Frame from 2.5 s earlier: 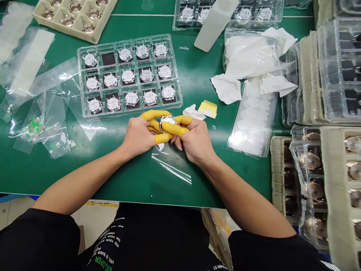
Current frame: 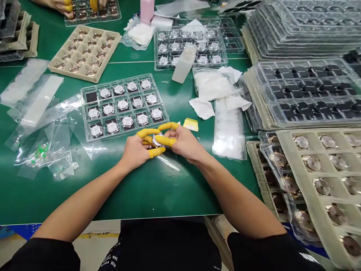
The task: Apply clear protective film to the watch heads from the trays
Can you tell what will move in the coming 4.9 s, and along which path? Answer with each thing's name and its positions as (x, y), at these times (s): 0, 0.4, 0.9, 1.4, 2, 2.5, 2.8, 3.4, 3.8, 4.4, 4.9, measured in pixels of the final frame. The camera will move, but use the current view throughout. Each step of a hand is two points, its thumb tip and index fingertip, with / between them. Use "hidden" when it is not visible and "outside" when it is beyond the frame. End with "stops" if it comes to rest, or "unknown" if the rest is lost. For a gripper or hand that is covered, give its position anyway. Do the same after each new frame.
small white wiping cloth: hidden (178, 132) (159, 136) (158, 133) (182, 127) stops
clear film backing sheet: (168, 157) (172, 143) hidden hidden (171, 143) (172, 146) (174, 145) (169, 154) (170, 153) (172, 151) (174, 149)
right hand: (157, 137)/(161, 129) (173, 133)/(171, 132) (163, 139)/(160, 139) (165, 132)/(164, 132) (175, 140)/(174, 137) (176, 141)/(177, 142) (187, 135)/(186, 136) (161, 141)/(163, 139) (160, 141)/(164, 140) (161, 140)/(164, 140) (191, 119)/(187, 128)

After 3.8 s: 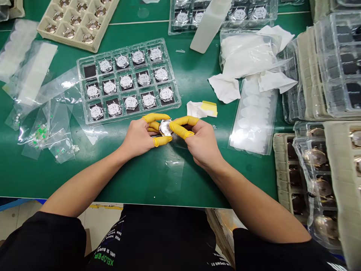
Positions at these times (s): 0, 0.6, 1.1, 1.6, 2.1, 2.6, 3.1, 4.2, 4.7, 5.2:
silver watch head: (105, 66) (105, 66) (105, 66) (105, 66) (105, 66) (105, 66) (105, 66) hidden outside outside
silver watch head: (166, 127) (166, 127) (168, 127) (167, 126) (168, 129) (131, 79) (88, 75) hidden outside outside
clear plastic tray of silver watch heads: (127, 82) (127, 82) (127, 82) (127, 82) (127, 82) (127, 82) (127, 82) hidden outside outside
clear film backing sheet: (177, 141) (179, 139) (182, 138) (172, 158) (175, 156) (177, 139) (176, 140) (175, 138) (175, 138) (178, 139)
left hand: (172, 142)/(169, 120) (173, 141)/(170, 120) (172, 141)/(169, 119) (174, 142)/(170, 119) (171, 143)/(172, 122) (176, 140)/(174, 119) (172, 138)/(173, 125) (170, 136)/(170, 126) (171, 134)/(171, 126) (171, 132)/(171, 126)
right hand: (166, 127)/(171, 126) (168, 126)/(171, 126) (210, 100)/(201, 112) (159, 130)/(167, 129) (167, 133)/(169, 115) (130, 76)/(130, 72) (122, 58)/(132, 53) unknown

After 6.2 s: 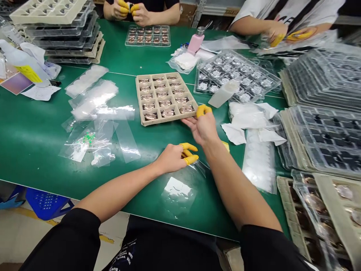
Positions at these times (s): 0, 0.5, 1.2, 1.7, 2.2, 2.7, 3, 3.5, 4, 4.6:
beige tray of rose-gold watch heads: (165, 97) (173, 111) (169, 116) stops
rose-gold watch head: (186, 110) (186, 135) (195, 135) (199, 161) (194, 155) (192, 152) (193, 152) (193, 152) (198, 159) (199, 162)
rose-gold watch head: (183, 99) (174, 127) (182, 134) stops
small white wiping cloth: (213, 146) (213, 146) (213, 146) (213, 146) (216, 146) (197, 155) (202, 156) (211, 150) hidden hidden
clear film backing sheet: (198, 167) (208, 177) (207, 164) (202, 170) (207, 164) (206, 160) (205, 157) (203, 153) (209, 169) (210, 171)
left hand: (196, 160)/(196, 153) (203, 179)/(206, 170) (196, 164)/(200, 158) (201, 170)/(198, 148) (198, 165)/(196, 151) (200, 165)/(195, 148) (199, 164)/(195, 148) (199, 162)/(194, 146) (197, 167)/(202, 155) (197, 168)/(203, 158)
right hand: (189, 111)/(195, 107) (208, 114)/(211, 101) (196, 135)/(198, 133) (200, 158)/(204, 146) (208, 144)/(209, 140) (199, 153)/(197, 152) (199, 153)/(198, 152) (209, 145)/(207, 143) (206, 154)/(205, 155) (206, 155)/(205, 157)

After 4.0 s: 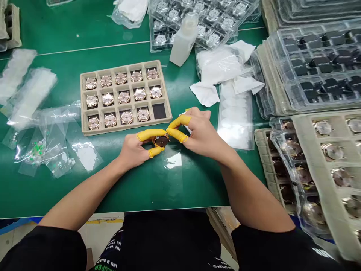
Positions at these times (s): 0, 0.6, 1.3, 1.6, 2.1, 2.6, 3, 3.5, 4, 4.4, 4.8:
left hand: (162, 149)/(164, 134) (163, 150)/(167, 138) (164, 146)/(161, 128) stops
right hand: (171, 132)/(170, 132) (170, 133)/(170, 135) (162, 134)/(164, 133) (160, 133)/(161, 135) (158, 132)/(162, 135) (160, 132)/(162, 135) (160, 132)/(162, 134) (158, 131)/(162, 133) (180, 113)/(183, 108) (150, 140)/(156, 139) (163, 122)/(164, 140)

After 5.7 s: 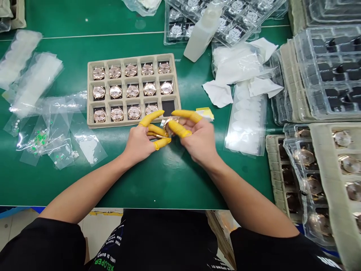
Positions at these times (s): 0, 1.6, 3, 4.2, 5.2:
rose-gold watch head: (171, 125) (169, 111) stops
clear sheet of round protective films: hidden hidden (182, 159) (179, 134) (161, 179)
left hand: (169, 143)/(166, 118) (106, 128)/(100, 105) (184, 136)/(175, 131) (159, 115)/(146, 76) (171, 147)/(173, 143)
right hand: (168, 120)/(171, 116) (261, 118)/(274, 108) (201, 174)/(181, 158) (174, 142)/(173, 126) (158, 109)/(160, 108)

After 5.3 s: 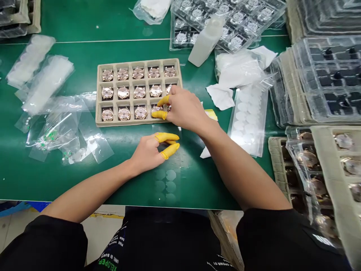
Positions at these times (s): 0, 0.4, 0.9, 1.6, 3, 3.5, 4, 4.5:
rose-gold watch head: (156, 111) (158, 113) (172, 139) (168, 126) (168, 131) stops
small white wiping cloth: (201, 111) (201, 111) (201, 111) (205, 101) (173, 129) (172, 128) (184, 128) (184, 130)
clear sheet of round protective films: (166, 178) (168, 180) (168, 179) (161, 172) stops
left hand: (176, 146)/(178, 140) (177, 148)/(180, 143) (178, 150)/(173, 132) (175, 137)/(170, 119) (173, 143)/(171, 123) stops
right hand: (157, 111)/(161, 108) (161, 114)/(158, 108) (167, 139)/(170, 128) (209, 98)/(205, 94) (168, 136)/(166, 134) (171, 131)/(171, 130) (173, 128)/(173, 128) (172, 132)/(172, 131)

